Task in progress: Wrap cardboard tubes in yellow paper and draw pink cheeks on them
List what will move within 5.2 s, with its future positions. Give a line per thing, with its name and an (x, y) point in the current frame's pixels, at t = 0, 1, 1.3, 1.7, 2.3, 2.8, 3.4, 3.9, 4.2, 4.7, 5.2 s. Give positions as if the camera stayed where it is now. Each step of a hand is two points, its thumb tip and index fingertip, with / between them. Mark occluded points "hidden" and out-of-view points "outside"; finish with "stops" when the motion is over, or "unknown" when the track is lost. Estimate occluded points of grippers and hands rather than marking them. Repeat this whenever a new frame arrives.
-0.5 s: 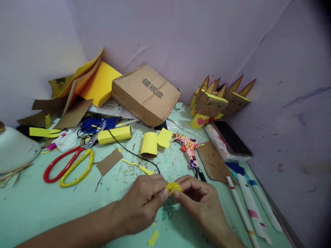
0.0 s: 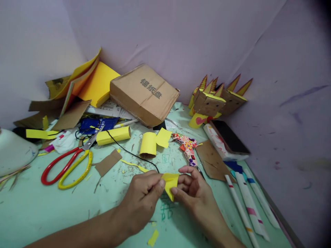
folded yellow paper piece: (170, 185) (168, 189) (172, 206) (173, 202) (172, 199) (171, 197) (171, 198) (173, 192) (172, 192) (169, 189) (168, 191)
left hand: (165, 179)/(157, 199) (162, 182)/(162, 184) (160, 211)/(175, 216) (160, 208)/(161, 220) (162, 196)/(161, 210) (158, 198)/(161, 211) (159, 201)/(161, 210) (174, 203)/(166, 171) (181, 204)/(176, 200) (173, 185)/(171, 191) (172, 185)/(172, 196)
right hand: (172, 188)/(180, 173) (180, 195)/(171, 206) (186, 214)/(175, 223) (187, 215)/(178, 210) (180, 200)/(180, 206) (177, 191)/(180, 202) (177, 189)/(180, 200) (185, 196)/(184, 203) (186, 202)/(185, 209) (182, 202)/(174, 203) (176, 207)/(168, 206)

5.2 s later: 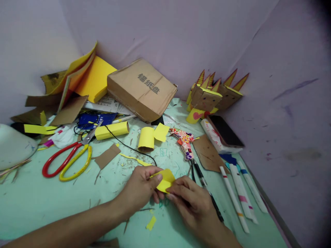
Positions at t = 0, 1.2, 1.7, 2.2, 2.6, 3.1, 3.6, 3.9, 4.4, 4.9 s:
folded yellow paper piece: (165, 180) (164, 179) (172, 180) (167, 184) (169, 182) (167, 179) (168, 189) stops
left hand: (169, 175)/(168, 185) (167, 182)/(166, 182) (171, 178)/(172, 190) (175, 189)/(168, 194) (171, 178)/(170, 178) (166, 176)/(159, 186) (166, 186)/(162, 191) (170, 181)/(164, 190) (172, 185)/(171, 190) (165, 183)/(168, 185)
right hand: (172, 195)/(165, 195) (170, 193)/(165, 183) (175, 182)/(176, 185) (168, 189)/(169, 192) (173, 183)/(172, 182) (169, 184)/(173, 183) (179, 192)/(168, 190) (178, 192)/(167, 193) (176, 193)/(168, 192) (174, 193)/(163, 193)

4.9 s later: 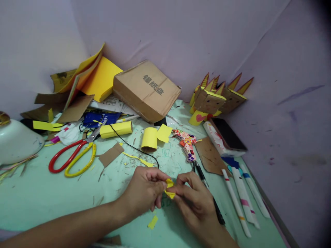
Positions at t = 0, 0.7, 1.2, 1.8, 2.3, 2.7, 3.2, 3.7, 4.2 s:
folded yellow paper piece: (170, 189) (172, 186) (172, 186) (174, 186) (175, 188) (176, 187) (174, 194) (172, 179) (170, 181)
left hand: (167, 183)/(170, 185) (172, 186)/(176, 184) (173, 189)/(176, 183) (175, 192)/(165, 198) (171, 196)/(164, 203) (174, 192)/(166, 200) (184, 201)/(174, 196) (173, 178)/(170, 178) (171, 175)/(168, 189)
right hand: (176, 193)/(166, 192) (173, 187)/(175, 196) (175, 185)/(182, 190) (173, 185)/(175, 174) (170, 188)/(173, 194) (180, 177)/(174, 185) (177, 182)/(178, 181) (173, 185)/(176, 179) (173, 186)/(176, 180)

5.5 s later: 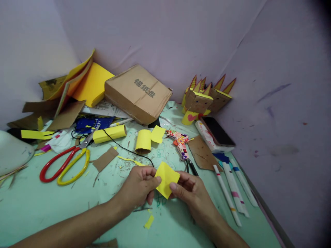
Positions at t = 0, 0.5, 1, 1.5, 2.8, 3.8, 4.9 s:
folded yellow paper piece: (167, 180) (172, 182) (171, 189) (172, 197) (169, 198) stops
left hand: (164, 177)/(161, 186) (167, 180)/(163, 174) (166, 194)/(164, 198) (158, 212)/(167, 224) (163, 182)/(165, 179) (167, 186)/(166, 175) (167, 184)/(155, 193)
right hand: (168, 185)/(166, 182) (168, 182)/(173, 191) (176, 172)/(179, 187) (180, 168)/(177, 181) (169, 181)/(168, 180) (167, 185)/(168, 178) (171, 176)/(171, 184)

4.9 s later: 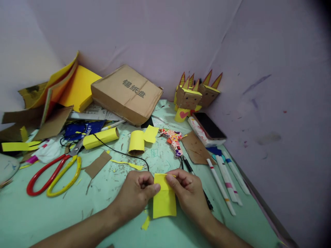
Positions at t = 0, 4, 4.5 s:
folded yellow paper piece: (164, 196) (177, 162) (177, 161)
scissors with red and yellow handles: (64, 164) hidden (148, 189)
right hand: (165, 175)/(165, 183) (185, 167)/(180, 169) (185, 167)/(180, 170)

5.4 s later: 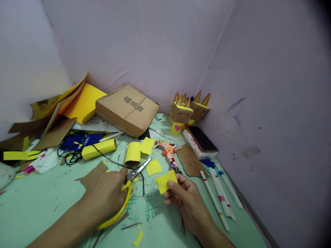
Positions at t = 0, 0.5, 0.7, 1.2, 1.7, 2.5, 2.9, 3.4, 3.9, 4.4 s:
folded yellow paper piece: (167, 182) (160, 191) (157, 194) (158, 195) (156, 194) (157, 198) (157, 199) (158, 201) (158, 201) (159, 204)
left hand: (124, 184)/(123, 184) (128, 180)/(128, 174) (152, 197)/(150, 198) (155, 198)/(149, 205) (156, 192)/(151, 195) (155, 193)/(157, 193) (154, 196)/(157, 197) (154, 199)/(163, 208) (152, 201)/(162, 205) (152, 202)/(162, 209)
right hand: (166, 180)/(168, 183) (157, 190)/(160, 191) (154, 196)/(158, 196) (156, 193)/(159, 193) (155, 194)/(162, 196) (160, 193)/(160, 191) (162, 191)/(160, 194) (158, 196)/(160, 195) stops

